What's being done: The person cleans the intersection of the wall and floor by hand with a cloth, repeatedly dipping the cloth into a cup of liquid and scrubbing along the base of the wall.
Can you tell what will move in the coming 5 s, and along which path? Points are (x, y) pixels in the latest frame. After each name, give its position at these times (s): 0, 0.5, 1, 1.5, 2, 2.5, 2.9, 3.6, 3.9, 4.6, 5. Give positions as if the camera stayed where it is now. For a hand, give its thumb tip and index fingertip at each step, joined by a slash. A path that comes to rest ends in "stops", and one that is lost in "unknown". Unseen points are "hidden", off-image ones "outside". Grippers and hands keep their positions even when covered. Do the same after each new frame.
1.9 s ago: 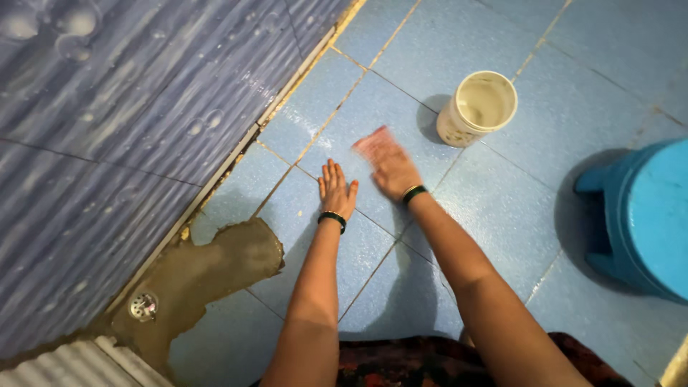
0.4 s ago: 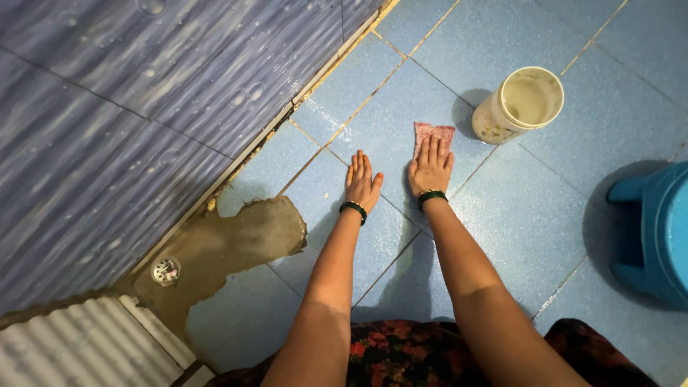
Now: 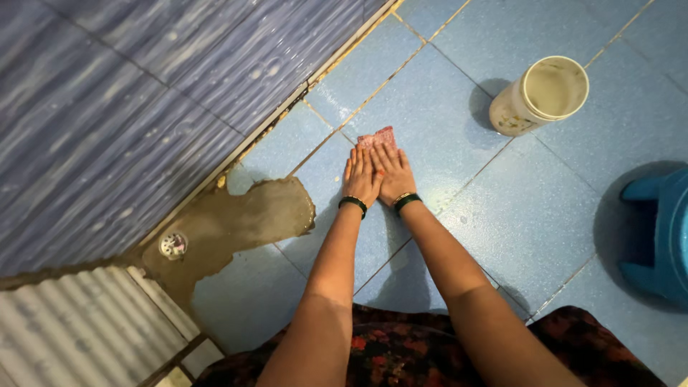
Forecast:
pink scrubbing cloth: (377, 143) (399, 141) (415, 131) (363, 126) (321, 152) (321, 146) (384, 149) (377, 147) (413, 149) (371, 152) (446, 123)
left hand: (381, 171)/(363, 148) (369, 174)/(350, 152) (345, 171)/(321, 154) (326, 168)/(299, 152) (352, 168)/(329, 147) (346, 157)/(327, 136) (399, 171)/(393, 142) (398, 165)/(384, 140) (394, 156)/(386, 136) (378, 160)/(367, 142) (374, 164)/(361, 146)
right hand: (372, 175)/(372, 149) (378, 166)/(392, 142) (384, 147)/(409, 128) (343, 151)/(349, 130) (385, 146)/(376, 138) (433, 147)/(423, 141) (434, 153)/(422, 145) (437, 158)/(430, 146) (401, 179)/(405, 156) (379, 192)/(372, 167) (418, 153)/(435, 130)

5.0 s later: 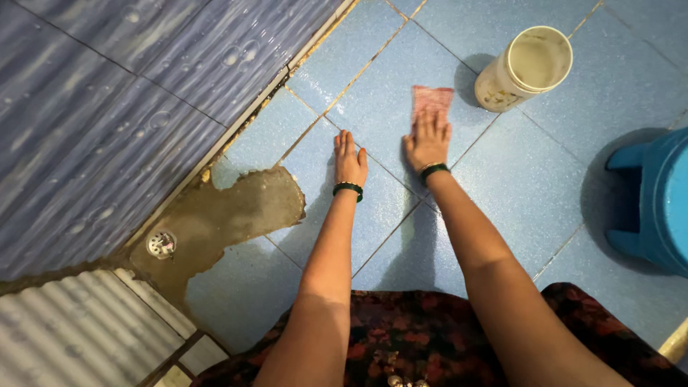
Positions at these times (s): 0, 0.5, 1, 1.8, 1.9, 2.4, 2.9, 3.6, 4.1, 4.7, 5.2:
pink scrubbing cloth: (432, 104) (403, 110) (334, 142) (402, 132) (422, 126) (490, 145) (478, 148) (558, 81) (521, 91) (491, 101) (387, 113)
white plastic cup: (525, 69) (525, 69) (525, 69) (525, 69) (525, 69) (525, 69) (525, 69) (525, 69) (516, 68) (432, 107) (391, 120)
left hand: (362, 150)/(348, 132) (358, 151)/(343, 133) (351, 147)/(329, 134) (364, 144)/(348, 123) (378, 141)/(364, 117) (447, 147)/(441, 115) (458, 155)/(454, 126) (493, 115)/(511, 75) (485, 117)/(487, 80) (410, 123)/(410, 89) (370, 128)/(375, 91)
right hand: (406, 136)/(421, 112) (394, 144)/(403, 119) (341, 191)/(338, 161) (425, 128)/(420, 125) (443, 117)/(437, 114) (516, 133)/(515, 124) (482, 147)/(502, 135) (558, 88)/(568, 79) (528, 99)/(534, 83) (485, 113)/(480, 101) (386, 118)/(389, 104)

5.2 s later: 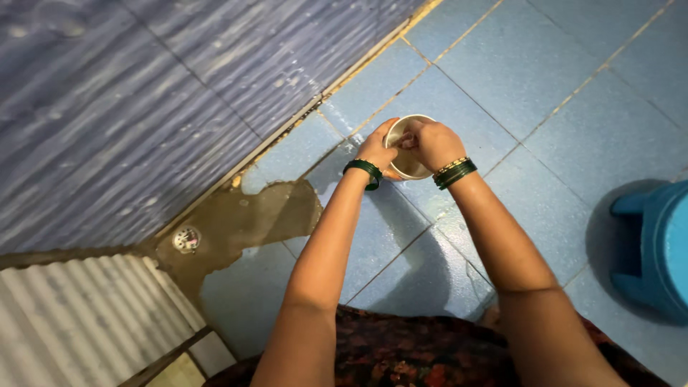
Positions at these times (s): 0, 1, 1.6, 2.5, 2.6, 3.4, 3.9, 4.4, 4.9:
pink scrubbing cloth: (407, 140) (388, 134) (416, 93) outside outside hidden hidden hidden hidden
white plastic cup: (410, 147) (397, 120) (432, 75) outside outside hidden hidden hidden hidden
left hand: (391, 152)/(398, 120) (375, 132)/(372, 91) (406, 90)/(403, 45) outside outside unknown
right hand: (406, 144)/(410, 132) (426, 100)/(426, 89) (469, 50)/(465, 35) outside outside unknown

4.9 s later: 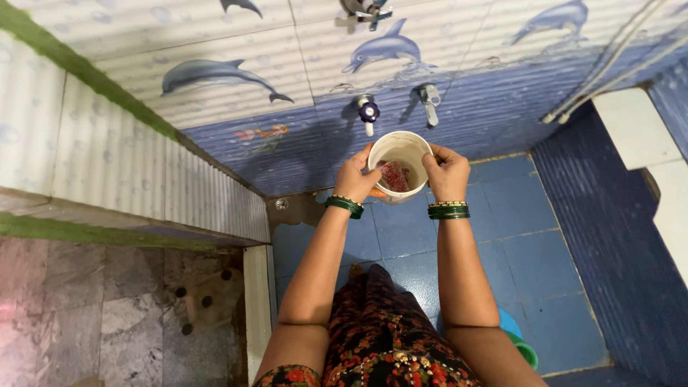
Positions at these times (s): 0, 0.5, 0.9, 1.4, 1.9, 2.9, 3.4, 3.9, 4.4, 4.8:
pink scrubbing cloth: (394, 176) (349, 144) (311, 141) (281, 153) (275, 176) (273, 271) (266, 323) (258, 332) (252, 330) (271, 355)
white plastic cup: (400, 166) (352, 133) (311, 128) (278, 140) (269, 163) (261, 267) (253, 318) (245, 331) (240, 333) (258, 356)
left hand: (379, 171)/(376, 141) (333, 144)/(323, 116) (295, 143)/(282, 116) (267, 161)/(243, 140) (269, 187)/(241, 177) (274, 291)/(242, 301) (273, 342)/(241, 357) (268, 351)/(238, 370) (263, 345)/(241, 370) (285, 369)/outside
right hand: (429, 153)/(428, 145) (376, 114)/(371, 106) (330, 106)/(322, 99) (290, 113)/(281, 109) (269, 135)/(258, 134) (245, 242)/(232, 245) (236, 297)/(223, 302) (224, 312)/(213, 319) (217, 319)/(205, 330) (236, 343)/(224, 354)

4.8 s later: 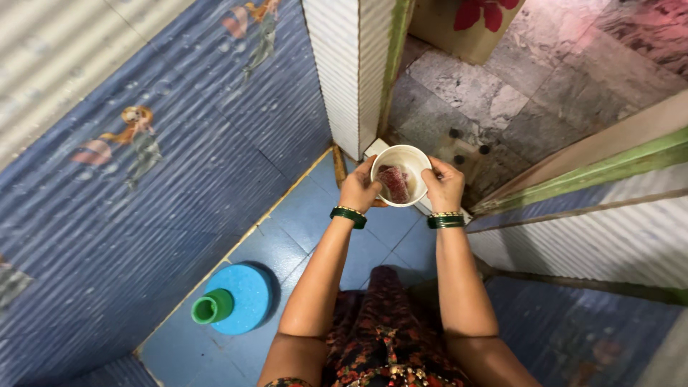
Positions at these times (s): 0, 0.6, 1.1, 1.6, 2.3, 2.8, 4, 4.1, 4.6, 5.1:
pink scrubbing cloth: (393, 183) (372, 177) (362, 175) (346, 182) (339, 190) (335, 201) (334, 214) (333, 215) (333, 216) hidden
white plastic cup: (402, 175) (378, 172) (367, 170) (350, 178) (340, 185) (336, 197) (335, 210) (335, 210) (334, 212) (348, 212)
left hand: (377, 184)/(377, 157) (361, 180)/(357, 155) (351, 177)/(350, 158) (337, 184)/(335, 170) (329, 190)/(326, 178) (326, 203)/(323, 192) (328, 215)/(322, 206) (328, 216)/(323, 207) (332, 218)/(325, 206) (349, 218)/(345, 203)
right hand: (426, 170)/(427, 156) (400, 169)/(401, 157) (385, 166)/(383, 156) (364, 174)/(363, 165) (351, 180)/(350, 173) (346, 190)/(343, 184) (343, 202)/(342, 196) (344, 202)/(342, 196) (335, 208)/(333, 205) (347, 208)/(344, 203)

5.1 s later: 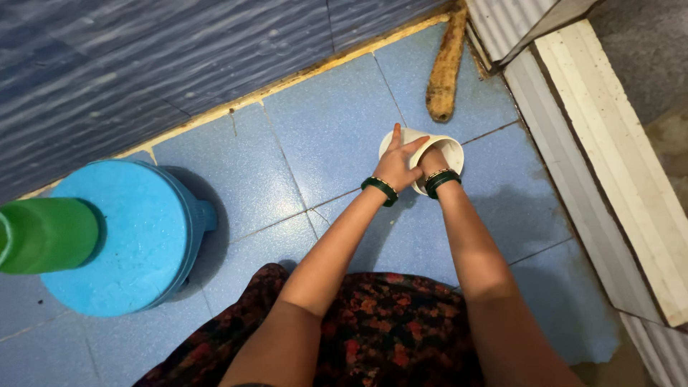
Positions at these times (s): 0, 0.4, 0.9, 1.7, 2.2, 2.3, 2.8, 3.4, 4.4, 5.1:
pink scrubbing cloth: hidden hidden hidden (464, 151) (455, 121) (452, 122) (445, 149) (530, 159) (470, 132) (390, 117)
white plastic cup: (423, 159) (430, 158) (432, 158) (361, 128) (361, 128) (361, 128) (361, 128) (361, 128) (321, 138) (251, 180)
wooden washing bat: (446, 65) (446, 65) (446, 65) (446, 65) (439, 64) (437, 66) (443, 88) (553, 76) (651, 75) (651, 75)
left hand: (417, 172)/(426, 136) (416, 173)/(427, 135) (415, 167)/(424, 134) (411, 123)/(413, 92) (437, 106)/(410, 89) (434, 105)/(408, 90) (438, 130)/(427, 125) (506, 154)/(512, 112) (377, 136)/(341, 116) (351, 141)/(326, 112)
right hand: (412, 153)/(410, 141) (410, 169)/(409, 153) (411, 169)/(405, 142) (473, 135)/(472, 132) (457, 120)/(469, 101) (454, 122)/(466, 97) (444, 131)/(462, 117) (527, 148)/(558, 127) (449, 156)/(462, 136) (390, 144)/(390, 122)

